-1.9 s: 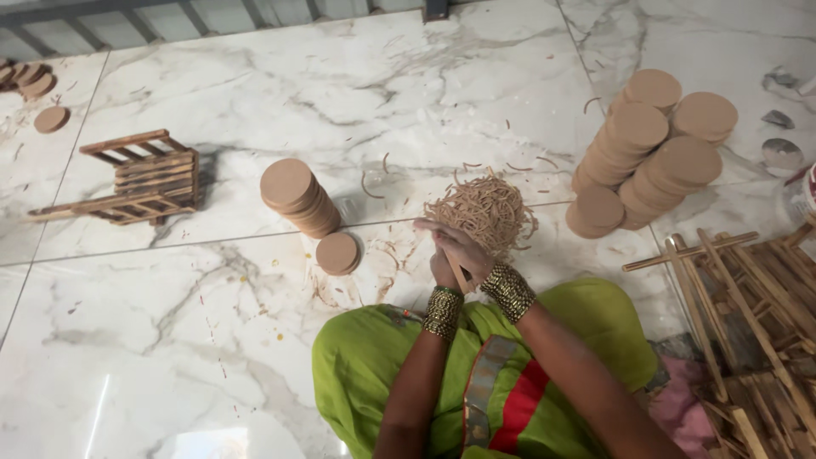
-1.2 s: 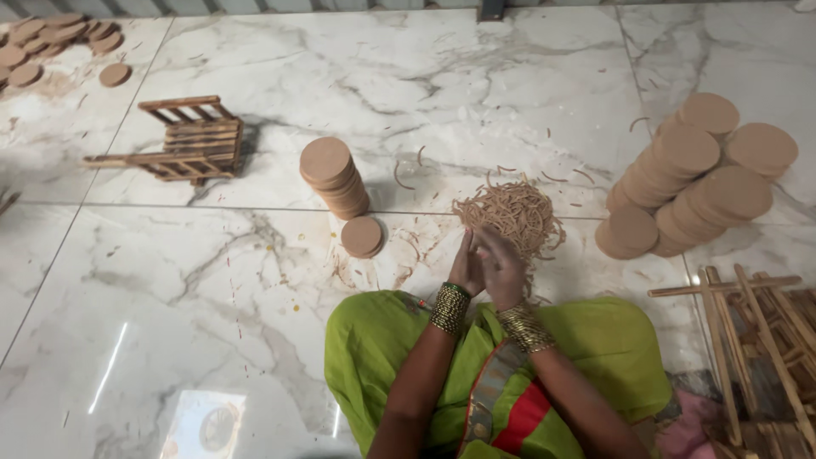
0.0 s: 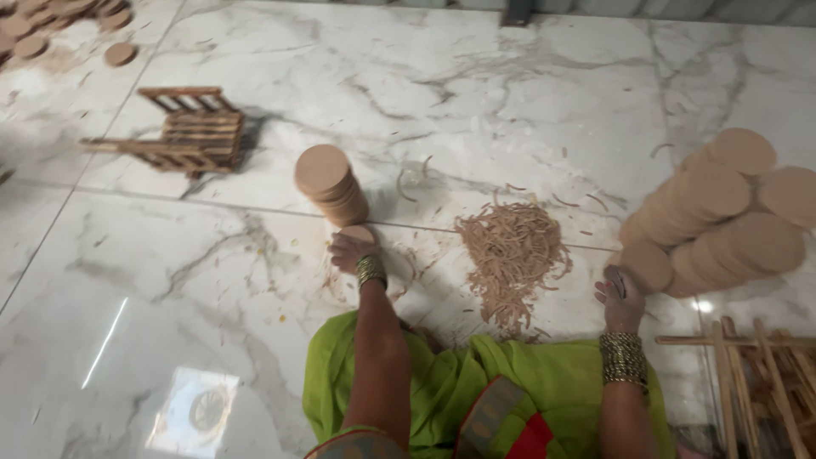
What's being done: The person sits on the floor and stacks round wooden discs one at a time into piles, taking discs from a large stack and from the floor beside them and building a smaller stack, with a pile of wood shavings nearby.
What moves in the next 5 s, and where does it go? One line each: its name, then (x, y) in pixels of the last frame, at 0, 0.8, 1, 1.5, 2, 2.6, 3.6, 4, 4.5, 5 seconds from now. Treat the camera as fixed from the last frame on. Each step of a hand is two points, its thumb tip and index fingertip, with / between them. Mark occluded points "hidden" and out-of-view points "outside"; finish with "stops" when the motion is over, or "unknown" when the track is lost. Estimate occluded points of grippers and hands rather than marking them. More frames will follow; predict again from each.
round tan disc: (646, 266) (639, 272) (636, 278) (488, 275) (487, 279) (359, 249) (348, 248) (345, 246) stops
small metal scraper blade: (617, 283) hidden hidden hidden hidden (569, 281) (578, 285) (579, 287) (580, 289) (585, 290)
left hand: (369, 238)/(322, 228) (405, 247)/(354, 221) (441, 247)/(396, 218) (470, 252)/(489, 264) (472, 247)/(472, 254) (397, 237)/(340, 227) (354, 232)/(312, 245) (345, 239)/(308, 257) (347, 254)/(314, 272) (348, 253)/(312, 269)
right hand: (608, 275)/(610, 262) (599, 267)/(657, 239) (613, 256)/(657, 244) (490, 281)/(507, 253) (496, 269)/(494, 258) (556, 276)/(562, 264) (567, 281)/(571, 270) (570, 279)/(570, 270) (570, 278)/(572, 266) (577, 280)/(578, 268)

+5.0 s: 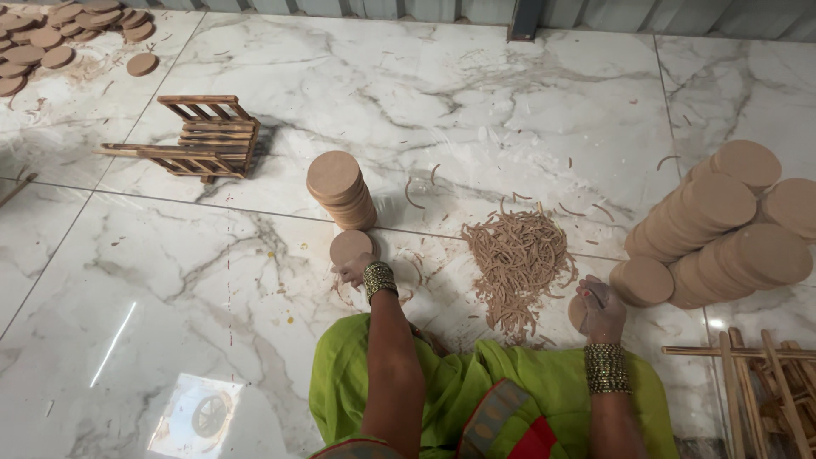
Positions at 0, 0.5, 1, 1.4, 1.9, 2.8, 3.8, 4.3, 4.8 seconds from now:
round tan disc: (588, 312) (588, 312) (588, 312) (588, 312) (589, 310) (496, 290) (477, 278) (466, 273) (355, 242)
small metal scraper blade: (593, 297) (627, 297) (627, 300) (629, 301) hidden hidden hidden hidden hidden
left hand: (357, 257)/(321, 272) (354, 257)/(330, 268) (364, 253)/(327, 265) (363, 252)/(327, 273) (378, 224)/(342, 255) (476, 271)/(505, 262) (450, 260)/(486, 241) (435, 248)/(465, 238) (379, 221)/(317, 227)
right hand: (584, 287)/(586, 275) (615, 285)/(615, 277) (613, 284)/(616, 272) (613, 282)/(616, 274) (569, 311)/(614, 294) (482, 297)/(500, 262) (461, 305)/(471, 268) (481, 304)/(468, 277) (549, 303)/(538, 274)

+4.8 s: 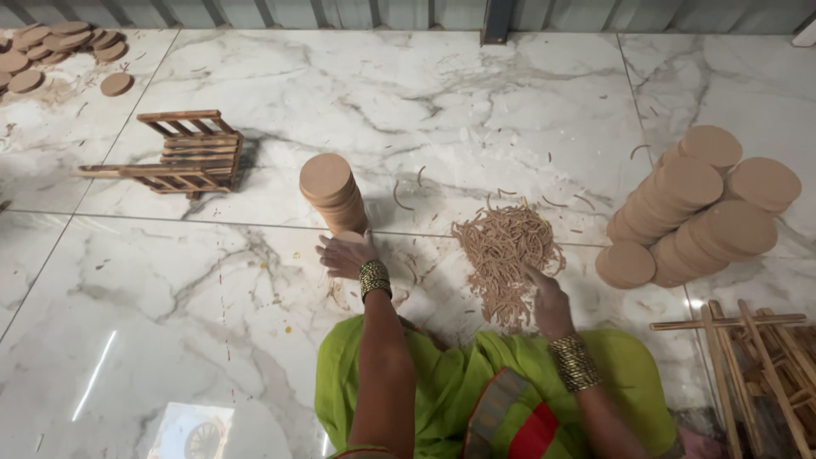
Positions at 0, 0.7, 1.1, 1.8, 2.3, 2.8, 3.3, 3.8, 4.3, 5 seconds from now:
round tan disc: (629, 263) (624, 261) (622, 262) (477, 294) (478, 288) (490, 290) (481, 279) (487, 283) (447, 266) (347, 256)
left hand: (370, 223)/(309, 234) (378, 234)/(313, 234) (436, 251)/(383, 231) (454, 268)/(475, 258) (467, 264)/(492, 251) (473, 265)/(483, 258) (453, 264)/(463, 251) (463, 256)/(473, 250) (454, 256)/(422, 245) (348, 260)/(340, 292)
right hand: (540, 291)/(527, 263) (601, 245)/(647, 228) (585, 277)/(634, 244) (454, 295)/(454, 264) (458, 282)/(465, 253) (496, 271)/(484, 244) (489, 296)/(498, 262) (490, 250)/(470, 246) (455, 287)/(461, 267) (551, 277)/(552, 267)

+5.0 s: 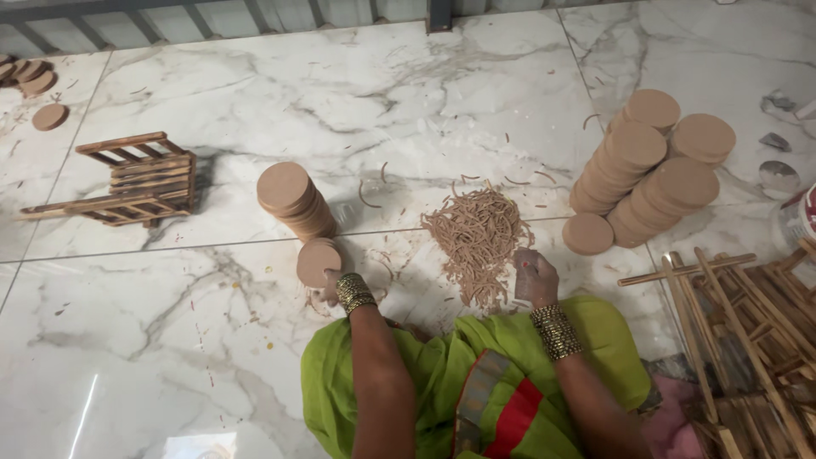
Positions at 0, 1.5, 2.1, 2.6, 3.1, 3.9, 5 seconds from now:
round tan disc: (588, 232) (466, 268) (472, 275) (409, 249) (320, 255) stops
round tan disc: hidden (586, 233) (586, 233) (586, 233) (586, 233) (587, 231) (452, 261)
small metal scraper blade: (527, 273) (483, 265) (479, 260) (476, 256) (561, 249) hidden hidden
left hand: (322, 267)/(318, 300) (450, 248)/(455, 248) (448, 244)/(462, 251) (389, 240)/(393, 242) (330, 253)/(310, 236) (386, 252)/(353, 233) (429, 246)/(441, 256)
right hand: (522, 255)/(522, 245) (472, 284)/(463, 258) (453, 244)/(440, 241) (460, 256)/(467, 237) (547, 245)/(550, 233) (552, 240)/(571, 215) (444, 269)/(448, 244)

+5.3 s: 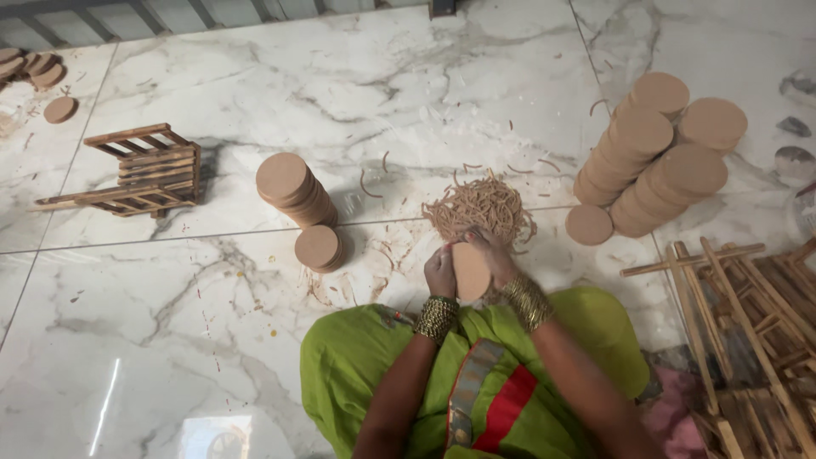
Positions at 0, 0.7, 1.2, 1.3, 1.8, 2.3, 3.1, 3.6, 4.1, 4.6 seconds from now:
round tan disc: (468, 270) (299, 239) (317, 244) (316, 244) (318, 246) (318, 246) (318, 246) (318, 246) (318, 246) hidden
round tan disc: (589, 223) (589, 223) (589, 223) (589, 223) (582, 224) (508, 252) (451, 268) (432, 259) (437, 265) (318, 233)
small metal scraper blade: hidden (503, 242) (577, 210) hidden hidden hidden hidden hidden hidden (541, 232)
left hand: (444, 238)/(457, 243) (304, 238)/(297, 241) (333, 235)/(300, 234) (333, 239)/(316, 235) (401, 243)/(382, 226) (470, 249)/(464, 243) (431, 237)/(445, 250) (421, 240)/(449, 246) (421, 231)/(434, 227) (344, 223)/(287, 219)
right hand: (467, 233)/(453, 228) (490, 244)/(494, 226) (557, 206)/(564, 196) (563, 197)/(587, 180) (552, 235)/(586, 195) (507, 242)/(500, 229) (448, 253)/(447, 231) (431, 274)/(437, 243) (446, 280)/(443, 249) (540, 239)/(545, 230)

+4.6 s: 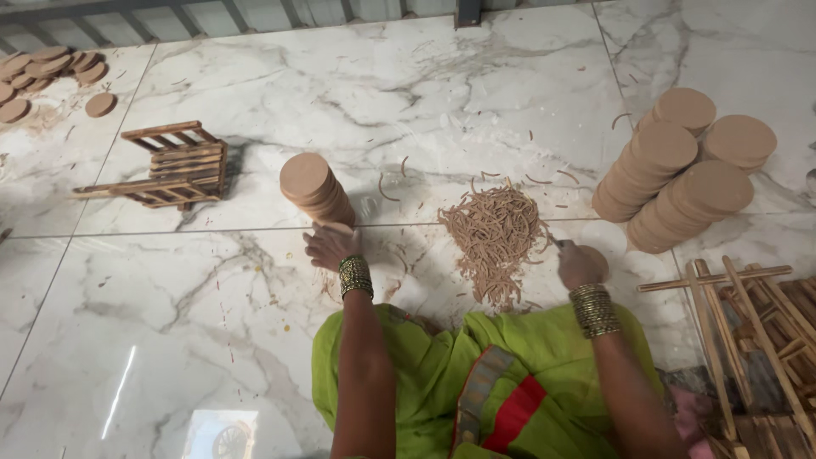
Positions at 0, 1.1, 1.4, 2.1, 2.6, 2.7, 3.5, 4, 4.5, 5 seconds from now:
round tan disc: (588, 265) (557, 246) (486, 270) (466, 261) (458, 259) (450, 260) (459, 255) (459, 253) (447, 251) (452, 251)
left hand: (361, 225)/(306, 219) (431, 222)/(377, 214) (476, 249)/(475, 252) (446, 240)/(459, 249) (450, 237)/(463, 262) (460, 239)/(454, 255) (437, 244)/(472, 231) (433, 244)/(457, 224) (422, 244)/(456, 222) (418, 233)/(456, 221)
right hand: (556, 250)/(561, 242) (535, 246)/(560, 220) (497, 270)/(498, 236) (457, 279)/(461, 250) (459, 277)/(461, 248) (453, 283)/(455, 254) (451, 281)/(461, 244) (444, 266)/(453, 228) (444, 272)/(454, 232) (450, 287)/(445, 251)

